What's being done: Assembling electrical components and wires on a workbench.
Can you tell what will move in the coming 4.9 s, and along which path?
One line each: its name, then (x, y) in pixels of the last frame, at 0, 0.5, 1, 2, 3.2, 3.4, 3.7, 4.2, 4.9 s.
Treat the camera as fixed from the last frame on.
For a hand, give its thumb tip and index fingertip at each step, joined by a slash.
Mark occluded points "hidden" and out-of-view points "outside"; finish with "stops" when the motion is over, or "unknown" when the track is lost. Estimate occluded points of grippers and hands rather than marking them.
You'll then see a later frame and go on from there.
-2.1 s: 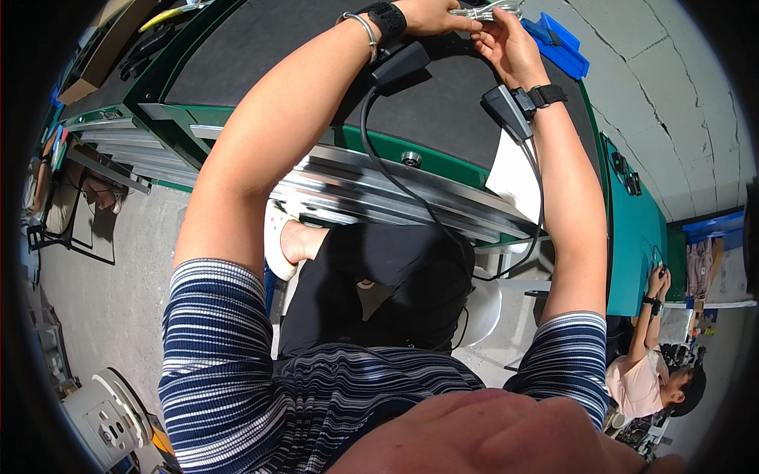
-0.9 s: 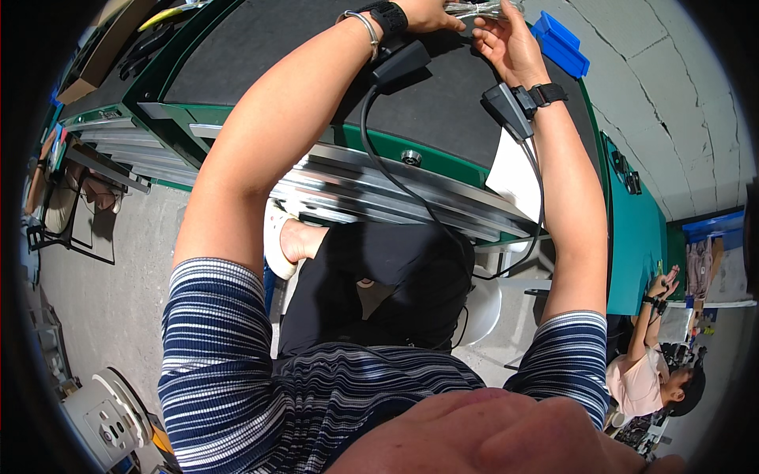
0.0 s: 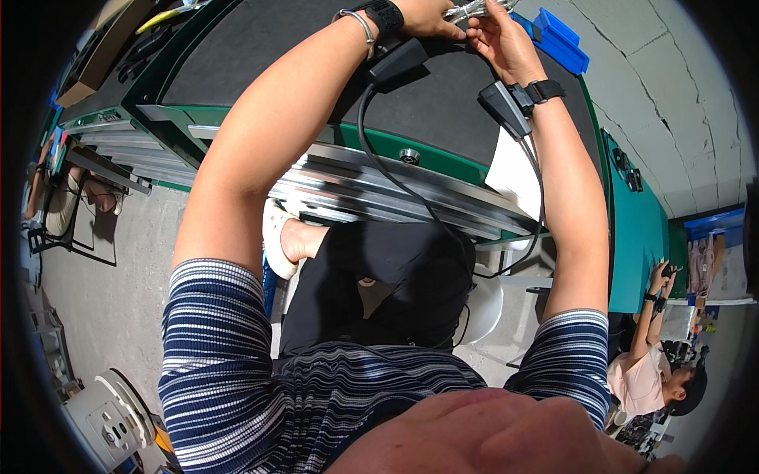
bundled white cable: (472, 9) (471, 10) (469, 9) (479, 6) (479, 3) (485, 4) (479, 4) (497, 5) (476, 9)
left hand: (460, 37)/(445, 19) (459, 38)/(446, 21) (462, 33)/(444, 17) (457, 28)/(445, 8) outside outside/(452, 2) outside outside (459, 9)/(441, 10)
right hand: (493, 2)/(475, 13) (488, 2)/(471, 17) (484, 3)/(468, 21) (503, 0)/(489, 8) (479, 17)/(494, 9) (499, 18)/(517, 13) (481, 21)/(499, 13) (501, 16)/(501, 10) (476, 24)/(483, 12)

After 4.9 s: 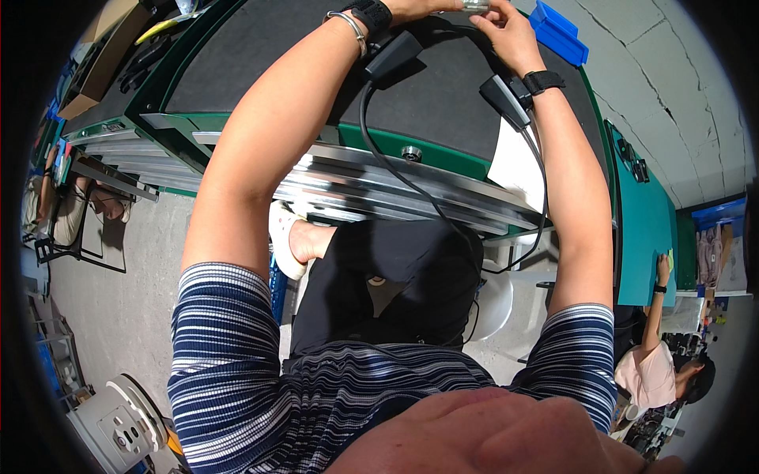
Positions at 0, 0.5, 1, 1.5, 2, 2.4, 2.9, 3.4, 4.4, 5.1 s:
bundled white cable: (472, 5) (456, 4) (474, 3) (463, 3) (455, 6) (452, 5) (438, 1) (433, 6) (429, 8) (424, 9)
blue plug-in adapter: hidden (483, 24) (485, 24) (486, 25) (487, 25) (491, 25) (488, 19) (484, 25) (476, 19) (469, 10)
left hand: (454, 5)/(437, 8) (437, 16)/(427, 8) (455, 4)/(445, 6) (447, 6)/outside (452, 21)/(448, 16) (436, 16)/(426, 7) outside outside outside outside
right hand: (473, 20)/(479, 7) (465, 22)/outside (479, 9)/outside (468, 18)/(475, 7) (460, 23)/(459, 9) (472, 27)/(482, 17) (483, 26)/(489, 13) (468, 30)/(480, 16) (477, 28)/(484, 15) (477, 12)/outside

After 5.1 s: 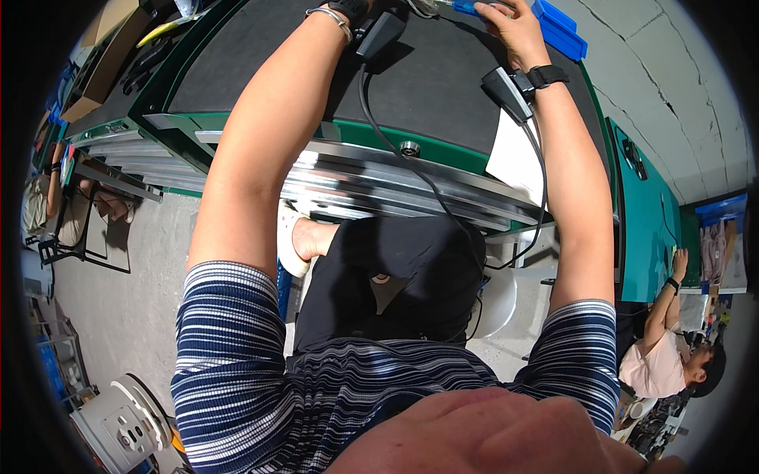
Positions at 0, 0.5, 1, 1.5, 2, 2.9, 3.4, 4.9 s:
bundled white cable: (422, 7) (422, 8) (421, 10) (423, 15) (427, 20) (441, 25) (451, 19) (433, 4)
blue plug-in adapter: (467, 7) (468, 2) (471, 6) (474, 8) (480, 12) (488, 19) (501, 15) (467, 8)
left hand: outside outside outside outside outside outside (425, 15)/(409, 2) (437, 20)/outside
right hand: (475, 9)/outside (480, 3)/outside outside/(490, 2) outside/(491, 4) outside/(485, 3) outside/(505, 17) (522, 5)/(518, 22) (484, 1)/(485, 17)

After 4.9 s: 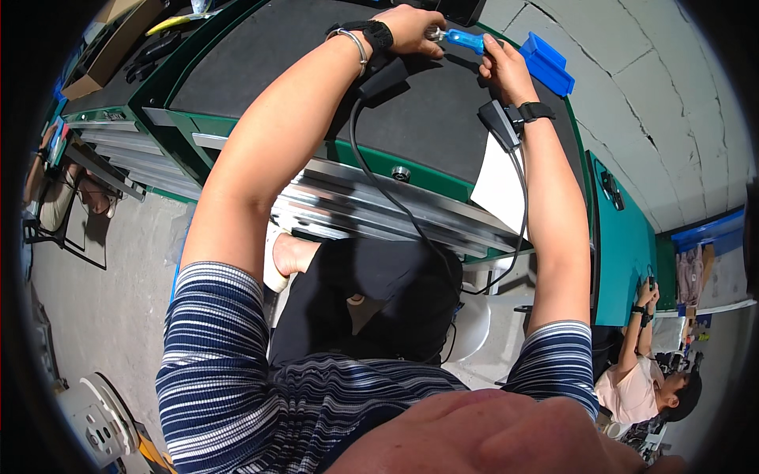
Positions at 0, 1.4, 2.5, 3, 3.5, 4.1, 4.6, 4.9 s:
small green circuit board with black module: (491, 46) (471, 49) (477, 50) stops
left hand: (435, 49)/(434, 22) (430, 52)/(424, 37) (435, 50)/(430, 37) (432, 52)/(430, 40) (434, 51)/(432, 39) (435, 50)/(435, 37) stops
right hand: (482, 35)/(481, 50) (467, 36)/(468, 53) stops

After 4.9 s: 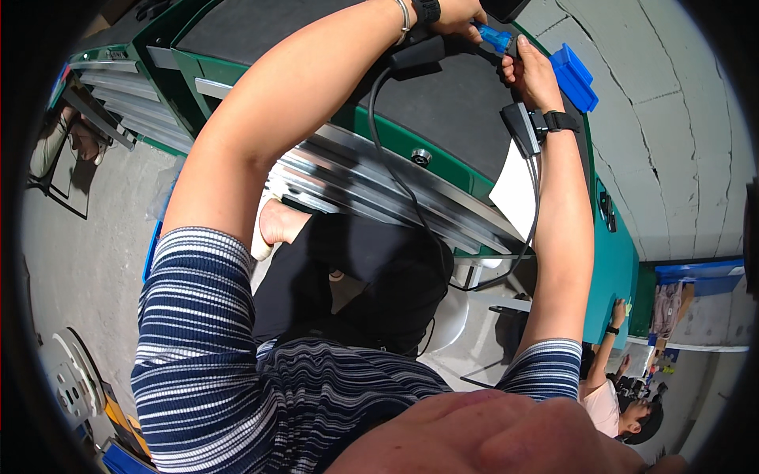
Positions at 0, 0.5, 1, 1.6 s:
small green circuit board with black module: (514, 46) (525, 44) (524, 50) (532, 52)
right hand: (520, 36)/(503, 50) (534, 31)/(507, 41) (534, 33)/(500, 34) (552, 32)/(492, 24)

